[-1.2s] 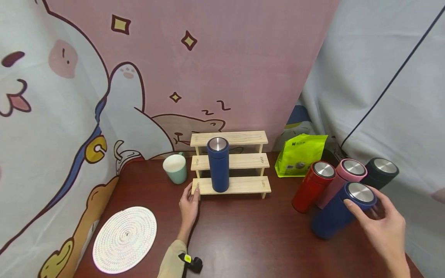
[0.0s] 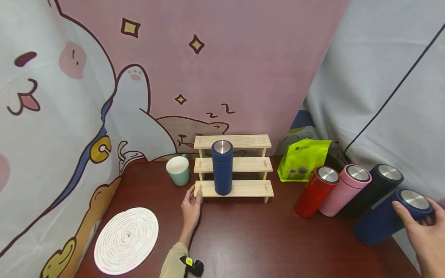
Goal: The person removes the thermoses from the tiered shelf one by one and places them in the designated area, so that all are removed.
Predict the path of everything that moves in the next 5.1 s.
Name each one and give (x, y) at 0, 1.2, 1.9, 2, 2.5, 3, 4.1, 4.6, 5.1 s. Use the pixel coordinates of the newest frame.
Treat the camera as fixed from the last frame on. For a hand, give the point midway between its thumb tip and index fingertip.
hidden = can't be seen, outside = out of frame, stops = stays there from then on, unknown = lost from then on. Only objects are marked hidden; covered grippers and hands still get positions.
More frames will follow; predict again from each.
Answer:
right hand: (418, 201) (391, 165) (333, 145) (326, 142) (299, 137) (272, 137) (230, 148) (226, 149) (230, 153)

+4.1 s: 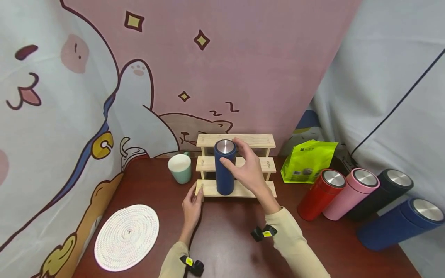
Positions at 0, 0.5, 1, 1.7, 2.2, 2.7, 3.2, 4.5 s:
navy blue thermos: (225, 167) (225, 167) (227, 169) (241, 175) (255, 180) (272, 190) (286, 199) (331, 220)
right hand: (233, 148) (230, 149) (233, 153) (246, 160) (263, 166) (283, 177) (298, 185) (352, 203)

